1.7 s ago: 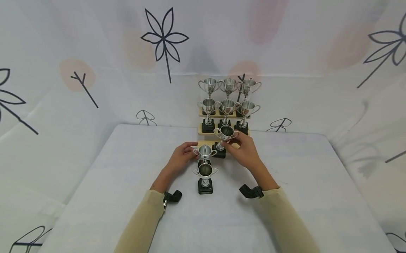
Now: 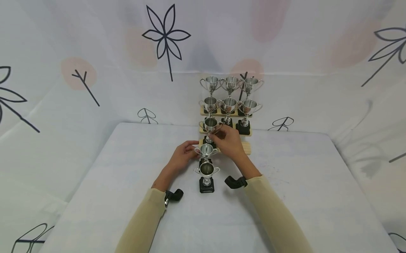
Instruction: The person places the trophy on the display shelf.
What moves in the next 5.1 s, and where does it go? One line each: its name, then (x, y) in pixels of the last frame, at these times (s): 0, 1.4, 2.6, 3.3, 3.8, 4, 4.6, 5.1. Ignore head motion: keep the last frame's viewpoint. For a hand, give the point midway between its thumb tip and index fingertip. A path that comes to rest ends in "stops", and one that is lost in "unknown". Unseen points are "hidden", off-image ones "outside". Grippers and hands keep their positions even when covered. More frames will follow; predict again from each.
small silver trophy with black base: (206, 156) (206, 156) (206, 157) (207, 156) (210, 154) (213, 153) (224, 147) (229, 140)
right hand: (215, 135) (224, 138) (211, 158) (212, 159) (216, 157) (219, 155) (231, 148) (235, 141)

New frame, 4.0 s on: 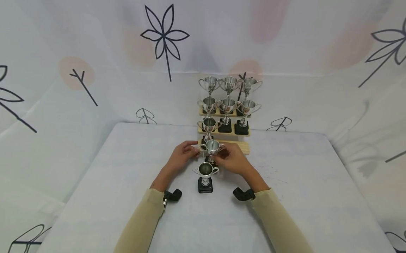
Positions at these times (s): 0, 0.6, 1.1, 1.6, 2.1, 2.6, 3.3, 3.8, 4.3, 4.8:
small silver trophy with black base: (211, 153) (223, 147) (228, 140) (229, 138) (228, 136) stops
right hand: (218, 155) (229, 148) (234, 141) (235, 139) (234, 138) (233, 136) (232, 136) (238, 136) (238, 147) (217, 169)

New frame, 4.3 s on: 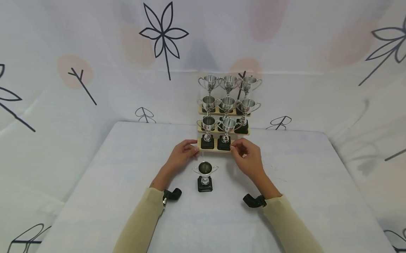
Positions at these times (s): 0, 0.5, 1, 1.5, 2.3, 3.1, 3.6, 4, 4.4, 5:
small silver trophy with black base: (205, 176) (205, 176) (205, 177) (205, 177) (208, 173) (225, 156) (238, 145) (244, 141) (246, 139) (245, 138)
right hand: (238, 146) (217, 168) (209, 178) (208, 178) (211, 173) (230, 156) (243, 146) (250, 142) (252, 140) (252, 139)

